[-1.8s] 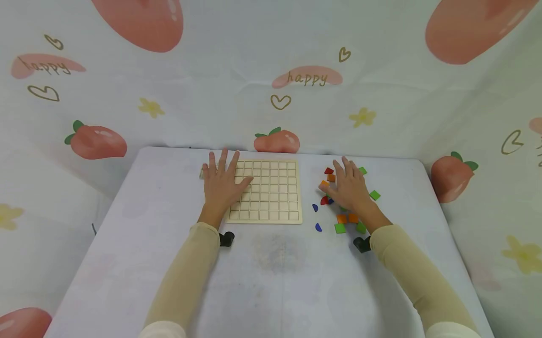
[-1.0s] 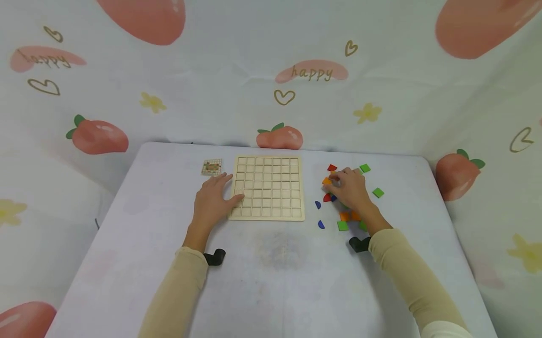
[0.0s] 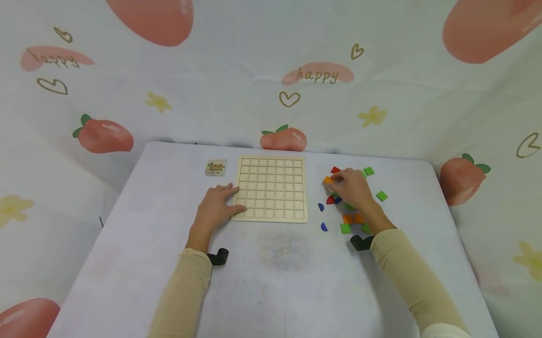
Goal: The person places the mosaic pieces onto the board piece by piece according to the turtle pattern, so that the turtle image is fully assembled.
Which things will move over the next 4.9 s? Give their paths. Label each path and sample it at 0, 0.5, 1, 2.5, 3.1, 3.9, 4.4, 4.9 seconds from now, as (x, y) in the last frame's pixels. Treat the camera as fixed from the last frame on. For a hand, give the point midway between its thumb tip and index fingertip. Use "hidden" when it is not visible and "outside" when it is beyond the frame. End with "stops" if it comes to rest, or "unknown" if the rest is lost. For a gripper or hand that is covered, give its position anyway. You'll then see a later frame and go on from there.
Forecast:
orange square tile: (328, 180) (317, 175) (294, 172) (243, 176) stops
right hand: (329, 183) (318, 177) (293, 173) (241, 177) (240, 177) (255, 171) (279, 168) (300, 166)

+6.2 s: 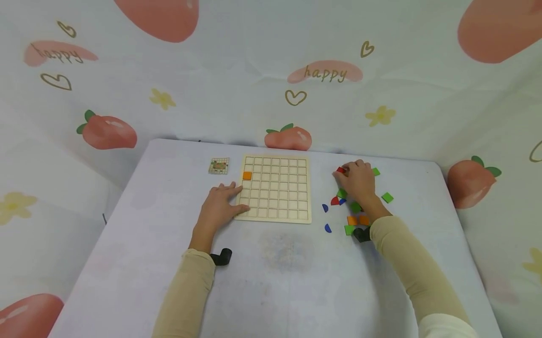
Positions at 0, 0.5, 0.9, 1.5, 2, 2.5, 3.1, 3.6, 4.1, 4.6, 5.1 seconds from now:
red quarter-circle tile: (340, 170) (338, 170) (334, 168) (325, 164) (306, 163) (290, 164) (271, 163) (260, 163) (257, 167) stops
right hand: (339, 172) (337, 172) (332, 172) (318, 164) (300, 165) (284, 166) (264, 166) (254, 164) (252, 165) (253, 168) (262, 167)

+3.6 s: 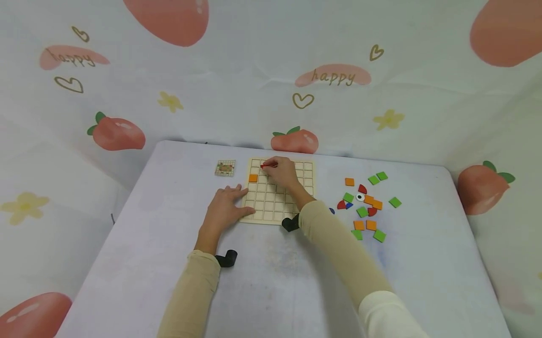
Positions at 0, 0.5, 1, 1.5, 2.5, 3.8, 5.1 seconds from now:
orange square tile: (350, 181) (350, 181) (350, 181) (350, 181) (350, 181) (350, 181) (319, 175)

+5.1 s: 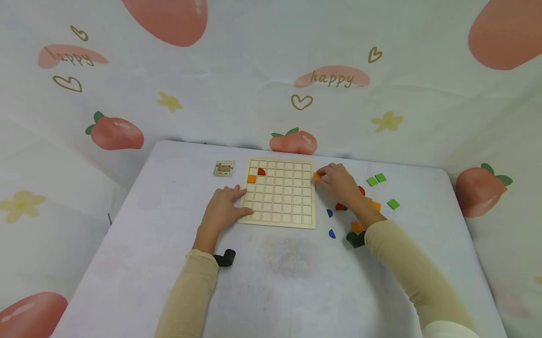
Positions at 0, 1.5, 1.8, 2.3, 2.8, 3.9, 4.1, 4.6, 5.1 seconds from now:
orange square tile: (318, 177) (262, 177) stops
right hand: (315, 178) (258, 178) (257, 179) (258, 178) (265, 172) (311, 182) (320, 186) (337, 192) (345, 199)

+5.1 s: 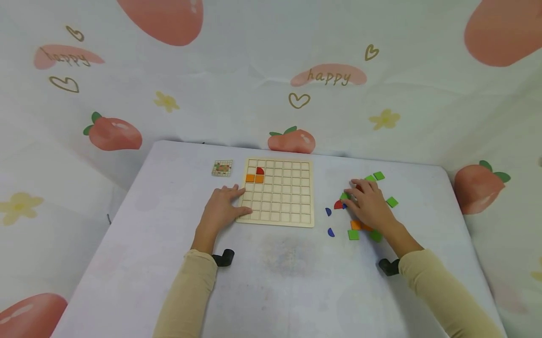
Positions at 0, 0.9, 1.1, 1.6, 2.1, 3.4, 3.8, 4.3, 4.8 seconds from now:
green square tile: (345, 196) (341, 188) (333, 186) (306, 182) (279, 183) (258, 187) stops
right hand: (344, 198) (339, 189) (330, 186) (304, 183) (277, 185) (257, 188) (260, 186) (268, 186) (292, 192)

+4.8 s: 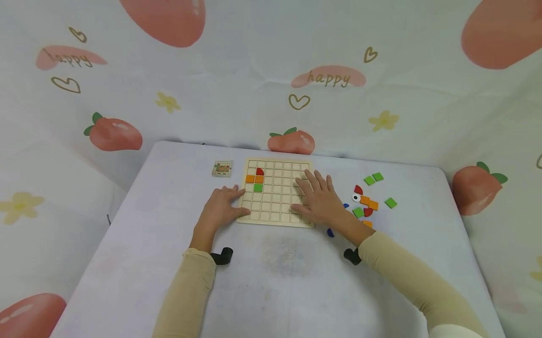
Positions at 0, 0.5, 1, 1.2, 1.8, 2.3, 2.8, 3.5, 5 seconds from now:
red quarter-circle tile: (337, 207) (337, 207) (337, 207) (337, 207) (337, 205) (327, 194) (299, 191) (269, 188) (258, 194)
right hand: (292, 192) (313, 200) (332, 205) (335, 208) (335, 210) (320, 198) (295, 192) (264, 192) (255, 198)

